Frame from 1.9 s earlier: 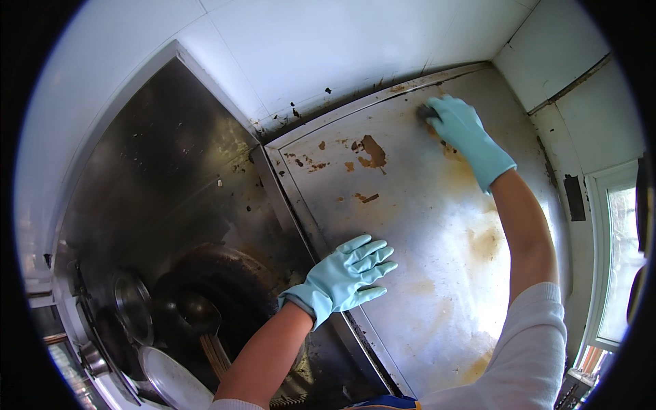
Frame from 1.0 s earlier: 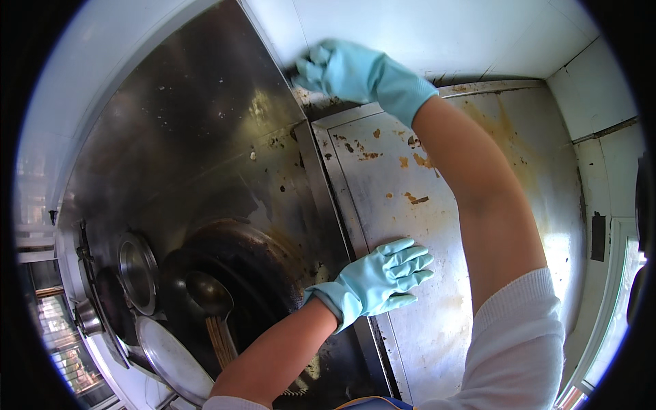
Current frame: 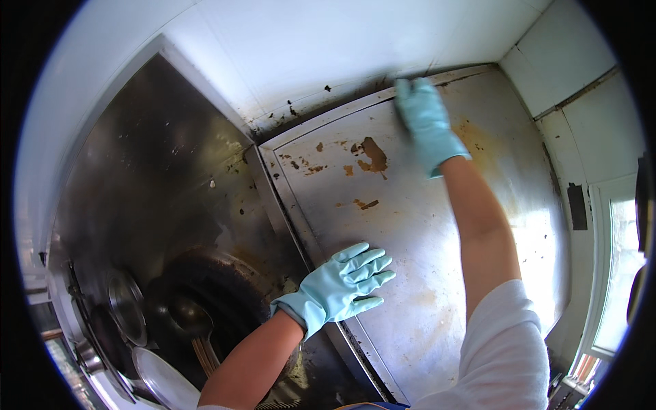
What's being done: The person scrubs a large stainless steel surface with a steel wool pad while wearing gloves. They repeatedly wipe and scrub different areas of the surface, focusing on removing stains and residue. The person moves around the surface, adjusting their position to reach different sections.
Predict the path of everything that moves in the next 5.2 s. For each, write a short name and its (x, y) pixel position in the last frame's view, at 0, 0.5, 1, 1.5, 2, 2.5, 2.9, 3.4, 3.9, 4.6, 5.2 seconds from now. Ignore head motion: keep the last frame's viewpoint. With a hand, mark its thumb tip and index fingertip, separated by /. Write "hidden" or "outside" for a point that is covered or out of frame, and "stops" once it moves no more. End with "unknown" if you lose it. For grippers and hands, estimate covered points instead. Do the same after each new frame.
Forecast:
steel wool pad: (398, 100) (326, 115) (251, 139) (446, 97) (431, 73) (418, 86) (406, 99) (450, 85) (329, 159) hidden hidden
left hand: (376, 300)/(387, 268) (372, 301)/(384, 269) (368, 300)/(377, 267) (377, 302)/(389, 269) (372, 306)/(385, 274) (380, 305)/(388, 276) (369, 301)/(380, 270) (370, 305)/(380, 275) (363, 294)/(374, 266) (390, 220)/(365, 223) (387, 213)/(369, 211)
right hand: (396, 91)/(407, 86) (377, 97)/(378, 97) (269, 161)/(263, 156) (448, 86)/(455, 89) (427, 69)/(431, 68) (457, 73)/(459, 71) (404, 99)/(402, 94) (448, 83)/(450, 79) (334, 181)/(331, 173) (456, 259)/(460, 234) (458, 257)/(460, 234)

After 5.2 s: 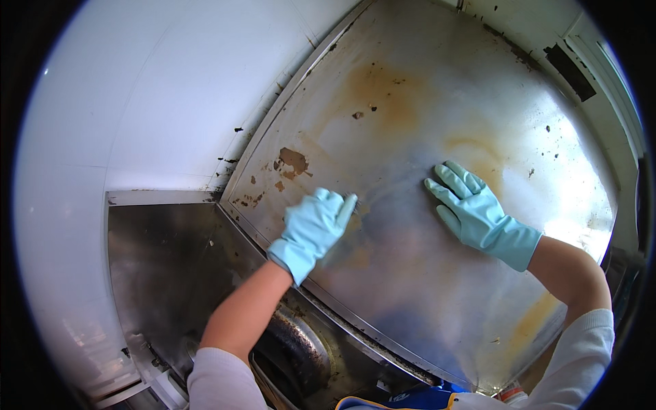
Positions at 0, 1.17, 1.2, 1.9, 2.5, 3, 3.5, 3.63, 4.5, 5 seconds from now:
steel wool pad: hidden hidden hidden hidden hidden (287, 123) (429, 239) (424, 255) stops
left hand: (347, 199)/(331, 205) (302, 215)/(307, 204) (286, 216)/(291, 203) (254, 177)/(252, 166) (279, 138)/(276, 132) (277, 126)/(270, 128) (431, 237)/(420, 226) (390, 202)/(383, 197) (302, 155)/(290, 167) (283, 139)/(273, 152)
right hand: (444, 207)/(432, 182) (437, 191)/(427, 167) stops

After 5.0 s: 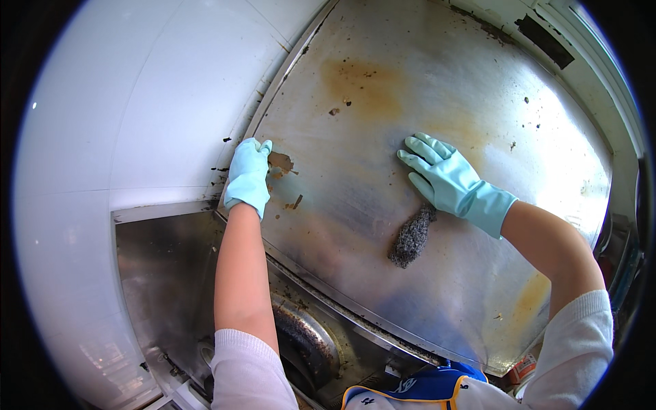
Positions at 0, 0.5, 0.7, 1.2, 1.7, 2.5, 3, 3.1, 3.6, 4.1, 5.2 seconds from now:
steel wool pad: (411, 238) (411, 238) (411, 238) (401, 248) (307, 183) (280, 184) (266, 150) (264, 152) (256, 162) (247, 172) (331, 200)
left hand: (270, 143)/(261, 156) (274, 181)/(300, 166) (305, 205)/(327, 200) (339, 231)/(321, 214) (350, 231)/(329, 210) (353, 231)/(332, 210) (354, 230)/(333, 209) (353, 229)/(335, 208) (358, 233)/(343, 216) (350, 230)/(330, 209) (349, 229)/(329, 209)
right hand: (416, 173)/(404, 153) (413, 171)/(404, 152) (412, 170)/(404, 149) (405, 249)/(388, 233) (308, 185)/(310, 175) (284, 173)/(290, 173) (269, 151)/(275, 150) (255, 188)/(258, 187) (253, 210)/(258, 210) (249, 167)/(254, 160) (330, 197)/(342, 185)

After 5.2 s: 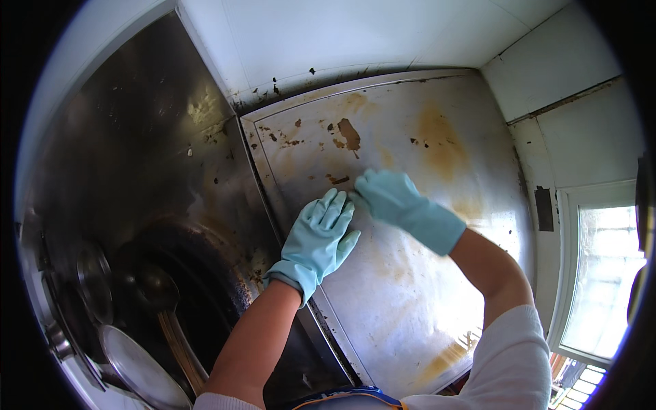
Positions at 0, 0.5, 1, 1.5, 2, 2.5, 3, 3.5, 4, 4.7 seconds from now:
steel wool pad: (359, 199) (384, 226) (384, 226) (384, 226) (384, 226) (384, 226) (384, 226) (384, 226) (384, 226) (480, 145)
right hand: (354, 195)/(366, 193) (362, 126)/(357, 118) (351, 122)/(346, 115) (350, 122)/(345, 115) (350, 127)/(347, 122) (360, 114)/(369, 132) (355, 132)/(358, 132) (353, 140)/(359, 136) (346, 123)/(351, 124) (473, 134)/(481, 142)

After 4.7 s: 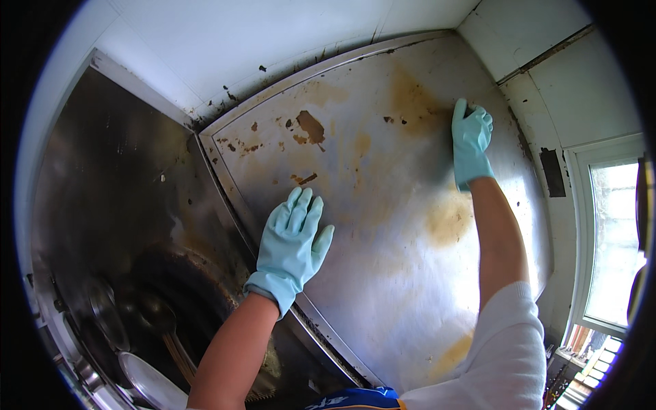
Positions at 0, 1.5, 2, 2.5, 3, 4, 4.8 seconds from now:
steel wool pad: (470, 111) hidden hidden (416, 259) (411, 267) hidden hidden
left hand: (327, 227)/(316, 201) (332, 226)/(320, 198) (323, 226)/(312, 208) (310, 215)/(301, 190) (405, 260)/(388, 232) (468, 137)/(462, 135) (396, 96)/(399, 94)
right hand: (460, 101)/(471, 108) (306, 149)/(314, 149) (249, 164)/(255, 161) (422, 249)/(428, 232) (492, 298)/(504, 286) (491, 306)/(505, 293) (492, 311)/(505, 296)

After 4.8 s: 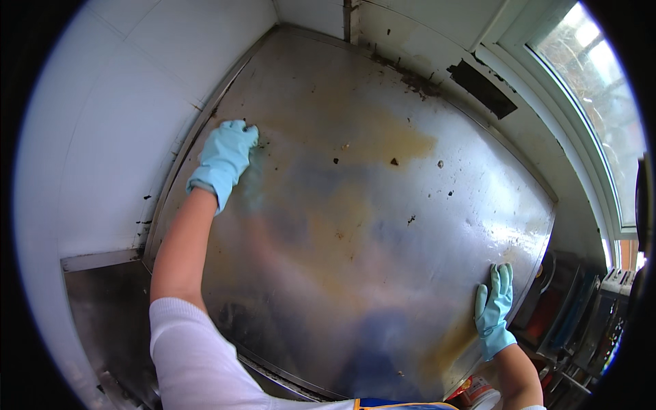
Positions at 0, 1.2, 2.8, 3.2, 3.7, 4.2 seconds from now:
left hand: (247, 142)/(250, 136) (241, 110)/(238, 105) (293, 125)/(288, 121) (191, 120)/(189, 119) (403, 145)/(396, 134) (326, 180)/(332, 159)

